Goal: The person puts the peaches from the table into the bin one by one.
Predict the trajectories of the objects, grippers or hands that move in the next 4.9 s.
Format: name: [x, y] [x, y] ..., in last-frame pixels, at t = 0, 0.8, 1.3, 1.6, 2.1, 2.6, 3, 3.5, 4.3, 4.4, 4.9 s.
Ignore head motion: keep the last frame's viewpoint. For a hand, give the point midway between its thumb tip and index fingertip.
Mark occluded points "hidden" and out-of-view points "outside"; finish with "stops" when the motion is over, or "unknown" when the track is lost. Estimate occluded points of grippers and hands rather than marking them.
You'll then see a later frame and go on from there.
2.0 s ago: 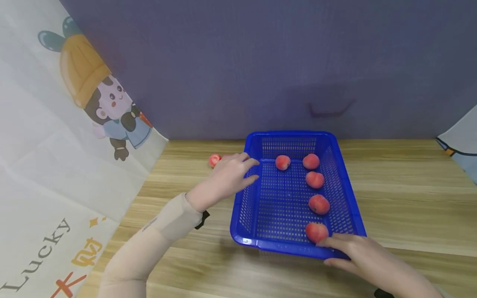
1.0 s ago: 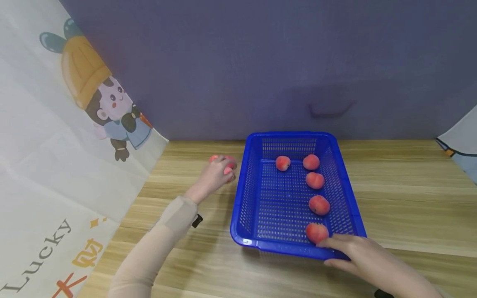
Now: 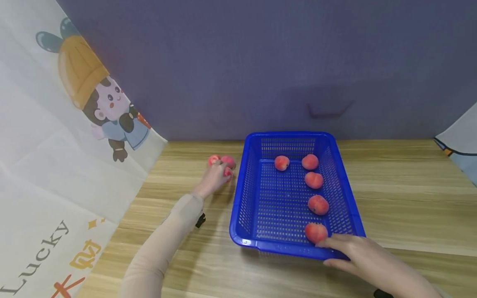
pink-red peach: [227, 174] [228, 174] [228, 175] [228, 172] [228, 165] [233, 160] [240, 157] [253, 153] [280, 154] [283, 155] [291, 161]
left hand: [232, 171] [234, 172] [234, 173] [235, 170] [233, 165] [238, 160] [246, 156] [259, 152] [286, 154] [289, 155] [296, 161]

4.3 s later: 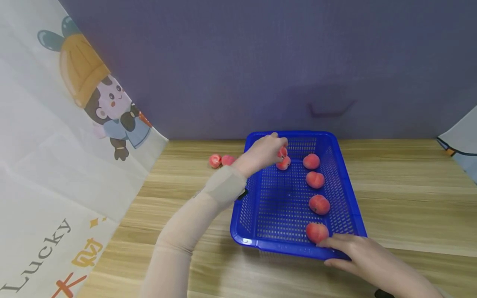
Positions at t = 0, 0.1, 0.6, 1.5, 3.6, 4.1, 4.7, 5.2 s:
pink-red peach: [281, 153] [285, 154] [292, 161] [292, 173] [289, 181] [283, 188] stops
left hand: [287, 153] [290, 155] [298, 161] [295, 175] [297, 181] [297, 179] [297, 173] [287, 187]
right hand: [324, 256] [325, 257] [325, 257] [325, 256] [325, 257] [325, 256] [324, 259] [305, 286]

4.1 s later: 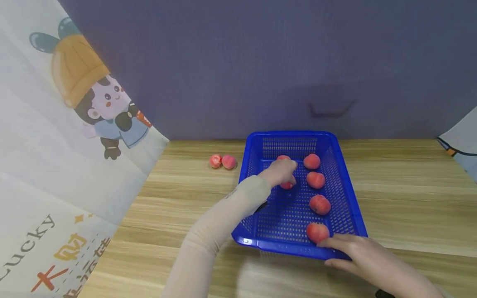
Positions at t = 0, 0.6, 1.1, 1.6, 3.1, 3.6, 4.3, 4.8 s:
left hand: [297, 179] [297, 173] [287, 188] [280, 179] [223, 151] [216, 155] [216, 162] [217, 165]
right hand: [325, 257] [324, 259] [306, 287] [309, 273] [313, 278] stops

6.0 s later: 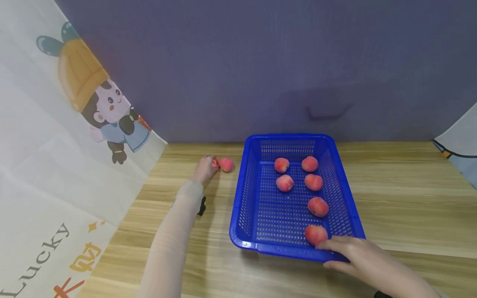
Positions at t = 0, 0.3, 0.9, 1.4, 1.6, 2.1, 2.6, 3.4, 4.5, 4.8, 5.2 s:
red peach with pale patch: [214, 163] [212, 162] [216, 157] [221, 155] [224, 154] [232, 152] [247, 148] [278, 157] [301, 183] [300, 189] [297, 194]
left hand: [218, 163] [217, 162] [221, 156] [226, 155] [229, 155] [237, 153] [252, 149] [283, 161] [303, 187] [302, 191] [299, 196]

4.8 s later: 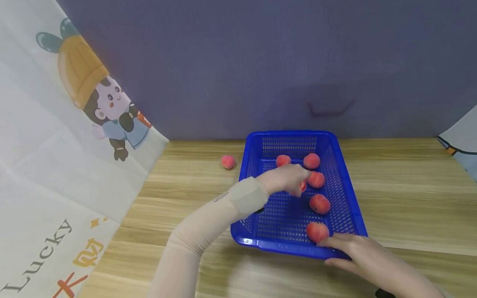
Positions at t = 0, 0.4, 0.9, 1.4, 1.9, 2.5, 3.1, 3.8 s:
red peach with pale patch: [301, 187] [299, 192] [293, 197] [290, 200] stops
left hand: [303, 189] [301, 194] [298, 198] stops

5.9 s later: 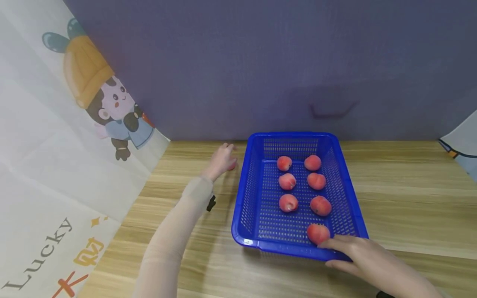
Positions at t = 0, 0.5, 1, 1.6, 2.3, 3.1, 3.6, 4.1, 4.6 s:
pink peach: [231, 165] [231, 165] [231, 162] [231, 162] [233, 159] [235, 147] [245, 144] [259, 148] [280, 161]
left hand: [238, 153] [236, 156] [237, 160] [235, 161] [238, 159] [239, 146] [251, 144] [265, 149] [284, 161]

